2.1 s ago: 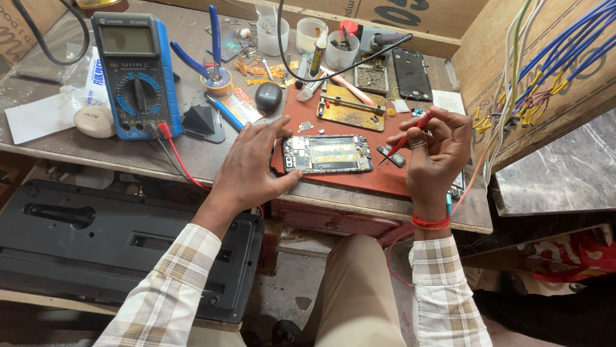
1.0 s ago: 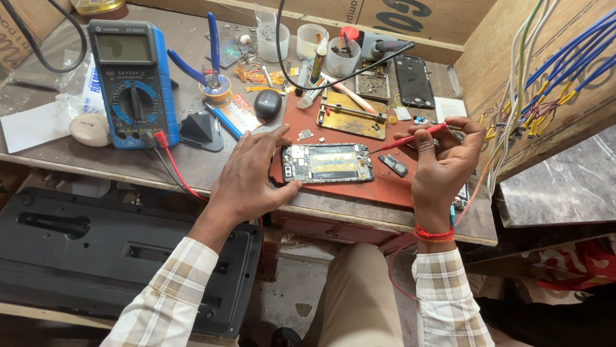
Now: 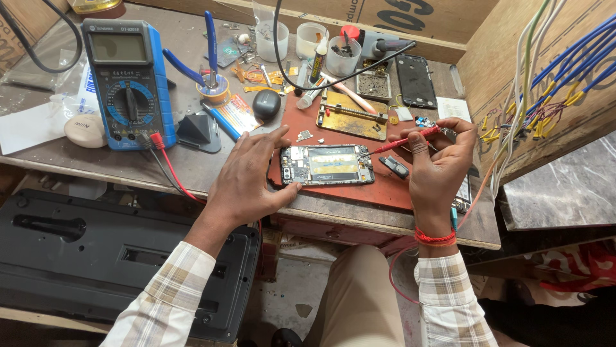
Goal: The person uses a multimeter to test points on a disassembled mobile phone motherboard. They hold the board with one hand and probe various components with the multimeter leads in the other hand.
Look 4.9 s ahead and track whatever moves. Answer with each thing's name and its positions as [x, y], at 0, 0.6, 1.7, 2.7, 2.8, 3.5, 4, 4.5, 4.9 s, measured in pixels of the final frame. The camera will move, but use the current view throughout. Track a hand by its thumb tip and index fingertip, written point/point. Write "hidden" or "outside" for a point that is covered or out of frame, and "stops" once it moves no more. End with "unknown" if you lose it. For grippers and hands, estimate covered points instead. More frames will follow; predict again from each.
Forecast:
right hand: [412, 129]/[437, 122] [412, 130]/[438, 122] [425, 130]/[447, 123] [417, 130]/[438, 124] [416, 130]/[438, 124] [416, 130]/[438, 124] [417, 131]/[438, 124] [417, 130]/[439, 128] [408, 133]/[432, 126]

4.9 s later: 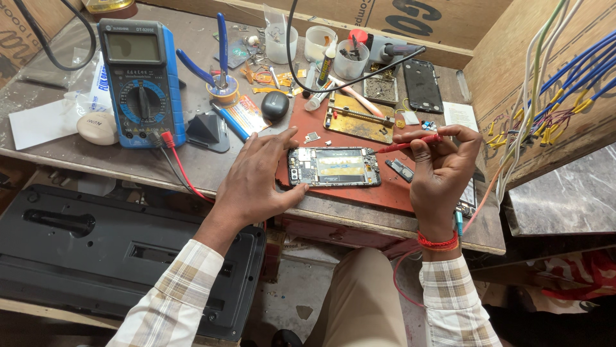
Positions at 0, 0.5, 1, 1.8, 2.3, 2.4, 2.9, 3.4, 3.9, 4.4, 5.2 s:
red precision screwdriver: [406, 145] [407, 145] [407, 145] [399, 142] [385, 133] stops
right hand: [414, 138]/[438, 131] [416, 137]/[438, 131] [415, 138]/[438, 131] [411, 138]/[419, 112] [382, 128]/[396, 107] [383, 124]/[398, 102] [380, 124]/[389, 107] [385, 122]/[403, 111] [383, 123]/[405, 112] [383, 126]/[399, 116] [380, 122]/[403, 112]

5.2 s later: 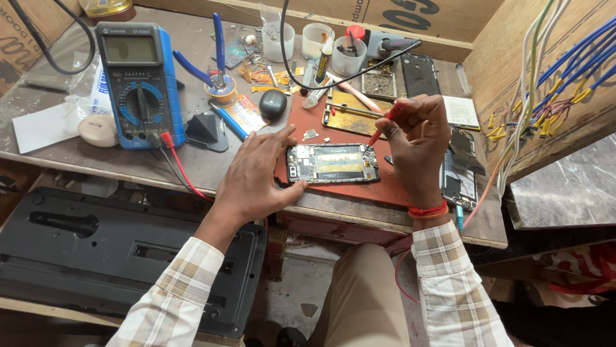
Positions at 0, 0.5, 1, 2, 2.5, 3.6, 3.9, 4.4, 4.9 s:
red precision screwdriver: [382, 126] [381, 128] [383, 127] [382, 126] [381, 113] [373, 122] [377, 123] stops
right hand: [379, 117]/[402, 107] [382, 121]/[391, 101] [375, 119]/[395, 103] [376, 114]/[394, 105] [371, 106]/[389, 97] [368, 120]/[382, 104] [368, 118]/[387, 105] [380, 122]/[394, 101] [372, 121]/[394, 106]

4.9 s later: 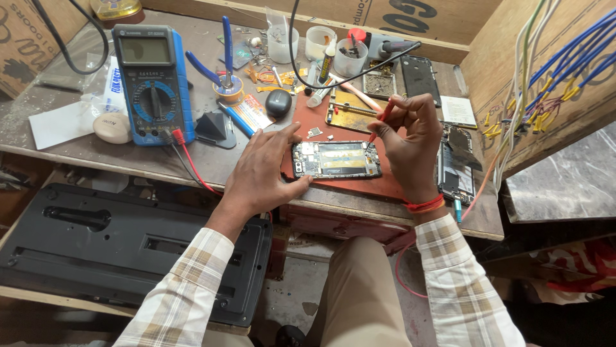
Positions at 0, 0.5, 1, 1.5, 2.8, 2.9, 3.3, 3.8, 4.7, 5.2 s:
red precision screwdriver: [381, 122] [425, 119] [430, 134] [415, 138] [418, 136] [418, 137] [421, 134] [418, 130] stops
left hand: [307, 181]/[296, 124] [306, 180]/[295, 123] [305, 180]/[294, 123] [304, 180]/[294, 123] [307, 180]/[296, 123] [307, 179]/[296, 123] [307, 179]/[297, 123] [315, 153]/[311, 132] [372, 165]/[367, 158] [369, 161]/[365, 158]
right hand: [373, 120]/[394, 105] [426, 110]/[458, 95] [440, 122]/[459, 105] [417, 129]/[434, 105] [422, 125]/[442, 105] [423, 126]/[442, 106] [425, 126]/[445, 106] stops

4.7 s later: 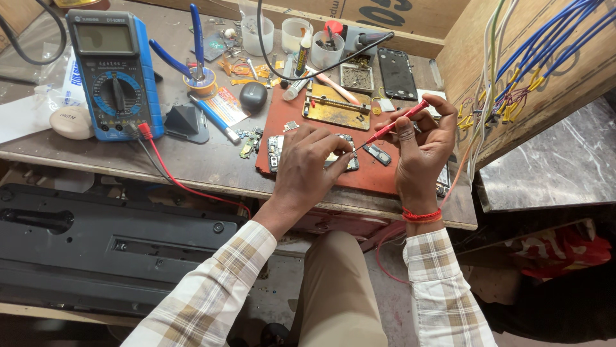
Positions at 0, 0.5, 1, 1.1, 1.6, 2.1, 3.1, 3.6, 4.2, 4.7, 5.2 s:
red precision screwdriver: [394, 124] [394, 124] [393, 125] [393, 126] [393, 126] [392, 124] [390, 121] [378, 118] [373, 118] [372, 119] [364, 118]
left hand: [351, 159]/[346, 152] [348, 155]/[344, 152] [349, 156]/[344, 151] [349, 156]/[345, 151] [348, 156]/[344, 152] [345, 156]/[340, 152] [295, 173]/[270, 112] [284, 182]/[268, 127] [286, 184]/[270, 134] [288, 183]/[272, 134] [290, 182]/[274, 135]
right hand: [402, 116]/[423, 97] [402, 117]/[423, 98] [400, 117]/[422, 99] [401, 118]/[422, 100] [401, 118]/[422, 100] [392, 122]/[422, 99] [389, 116]/[415, 99] [378, 112]/[398, 91] [371, 115]/[391, 93] [370, 115]/[390, 97] [364, 122]/[376, 96]

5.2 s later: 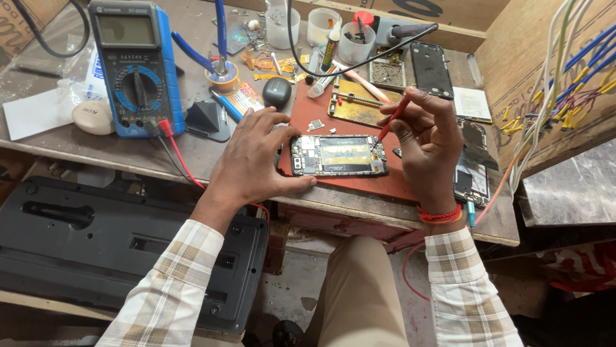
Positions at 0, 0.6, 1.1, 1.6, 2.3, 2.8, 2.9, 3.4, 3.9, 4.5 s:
right hand: [394, 122]/[409, 95] [395, 115]/[421, 95] [393, 117]/[414, 100] [391, 118]/[421, 98] [397, 118]/[418, 102] [395, 117]/[417, 103] [394, 118]/[420, 106] [402, 112]/[424, 107] [401, 115]/[421, 105] [395, 117]/[429, 109]

